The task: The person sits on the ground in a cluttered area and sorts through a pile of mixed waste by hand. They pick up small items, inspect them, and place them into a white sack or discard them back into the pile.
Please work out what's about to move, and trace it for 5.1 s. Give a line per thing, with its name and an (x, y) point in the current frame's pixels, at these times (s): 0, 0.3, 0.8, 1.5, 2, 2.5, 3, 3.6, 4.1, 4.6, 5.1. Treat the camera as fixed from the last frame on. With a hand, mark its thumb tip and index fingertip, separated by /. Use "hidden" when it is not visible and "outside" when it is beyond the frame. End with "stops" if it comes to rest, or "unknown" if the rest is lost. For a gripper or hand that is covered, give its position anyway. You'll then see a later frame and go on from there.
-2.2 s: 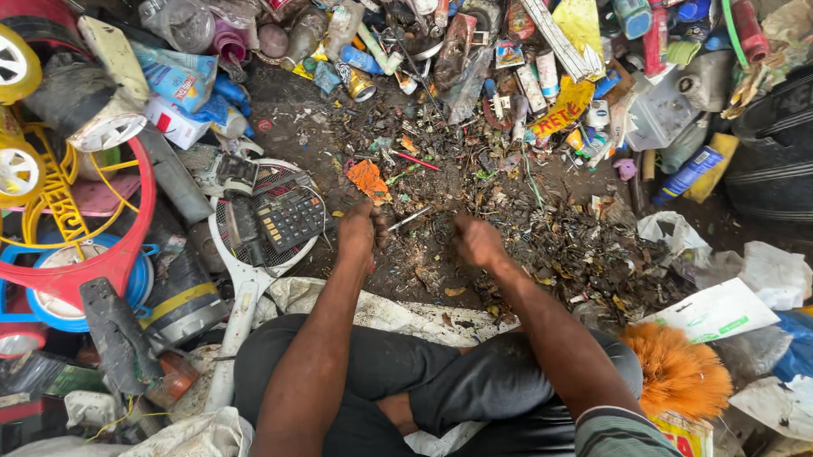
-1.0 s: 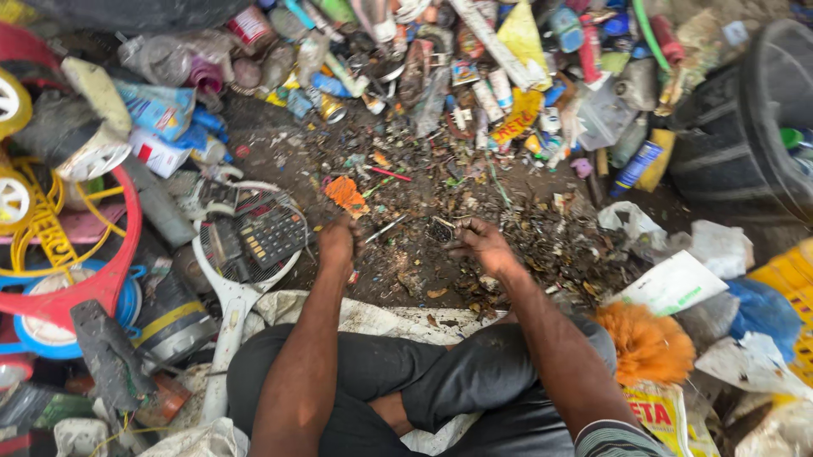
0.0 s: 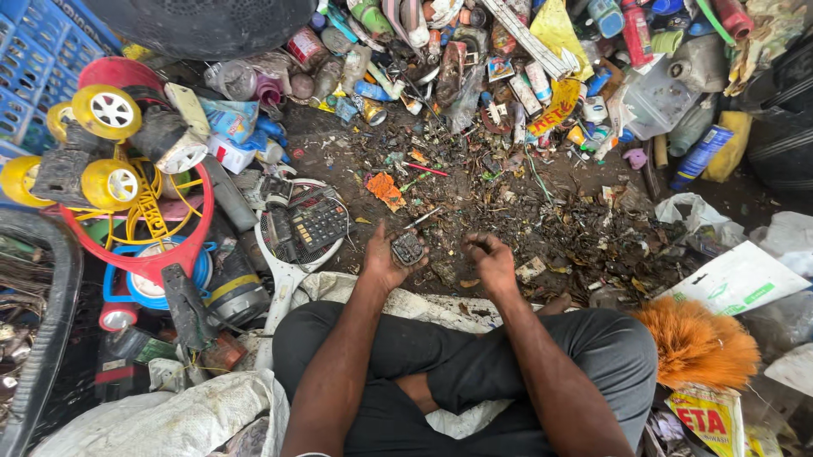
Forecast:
small square dark casing: (406, 249) (413, 242) (427, 246) (444, 233) hidden hidden hidden hidden hidden hidden hidden
red pen: (427, 169) (427, 169) (427, 169) (427, 169) (427, 169) (427, 169) (427, 169) (427, 169) (427, 169) (448, 139) hidden
handful of small metal scraps: hidden hidden hidden hidden (373, 238) (371, 218) (364, 202) (370, 207) (365, 209) (365, 197) (369, 197)
left hand: (380, 220)/(412, 229) (383, 214)/(416, 224) (402, 217)/(427, 235) (427, 235)/(430, 237) (362, 210)/(378, 221) (358, 198)/(372, 202) (353, 180)/(368, 187) (361, 188)/(373, 196) (356, 189)/(369, 194) (352, 178)/(368, 185) (357, 177)/(371, 184)
right hand: (465, 246)/(462, 238) (439, 260)/(437, 246) (448, 246)/(448, 240) (461, 241)/(457, 237) (618, 238)/(607, 236) (460, 244)/(454, 205) (498, 203)/(500, 201) (486, 199)/(486, 199) (465, 189)/(461, 187) (437, 152)/(438, 148) (610, 214)/(618, 200)

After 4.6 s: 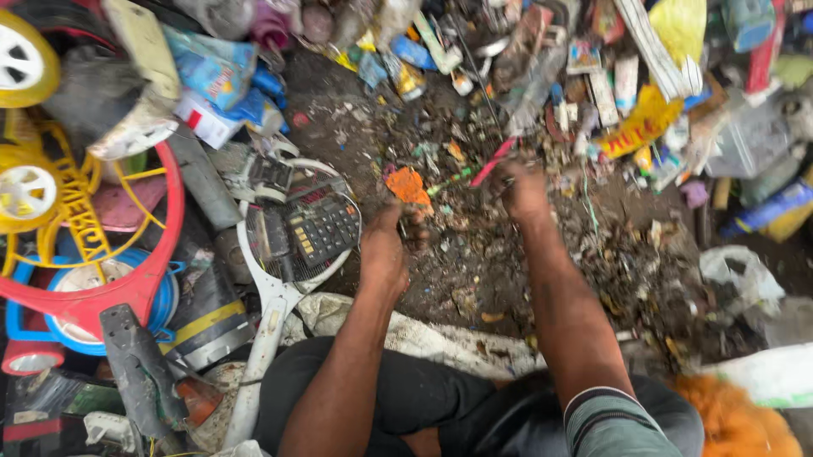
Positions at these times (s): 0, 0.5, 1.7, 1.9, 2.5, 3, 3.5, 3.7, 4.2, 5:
handful of small metal scraps: (405, 230) (414, 233) (426, 240) (426, 245) (419, 235) (410, 239) (422, 233) (428, 230) (415, 228) (367, 227)
left hand: (393, 206)/(410, 216) (402, 207)/(418, 217) (420, 214)/(430, 226) (419, 216)/(430, 228) (409, 207)/(422, 219) (396, 209)/(408, 220) (406, 203)/(423, 211) (422, 202)/(434, 212) (407, 201)/(419, 211) (344, 204)/(363, 209)
right hand: (477, 174)/(477, 169) (659, 275)/(667, 260) (517, 226)/(525, 203) (529, 267)/(526, 254) (505, 255)/(495, 240) (452, 278)/(442, 250) (557, 307)/(544, 283) (555, 321)/(539, 290) (720, 314)/(730, 286) (385, 166)/(386, 136)

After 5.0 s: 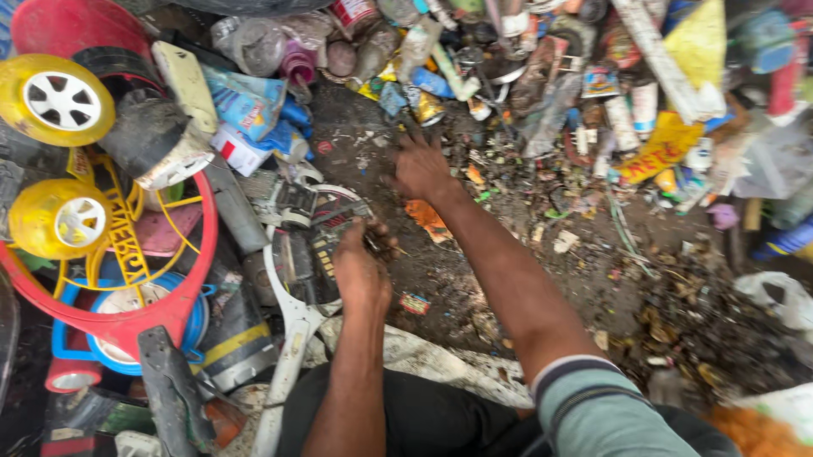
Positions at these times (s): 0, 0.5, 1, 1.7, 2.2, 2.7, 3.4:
orange wrapper scrap: (427, 218) (455, 277) (495, 310) stops
dark grey ring: hidden hidden hidden (499, 258) (500, 265) (550, 262) (635, 256)
handful of small metal scraps: (375, 240) (375, 243) (404, 242) (421, 243) (440, 259) (417, 262) (378, 266)
left hand: (353, 219)/(371, 223) (355, 221)/(373, 224) (387, 219)/(402, 228) (411, 221)/(421, 233) (430, 230)/(442, 244) (431, 223)/(445, 236) (345, 246)/(373, 247)
right hand: (390, 183)/(391, 155) (442, 266)/(440, 234) (520, 287)/(522, 270) (548, 284)/(540, 272) (503, 269)/(509, 256) (516, 273)/(512, 263) (582, 271)/(579, 259)

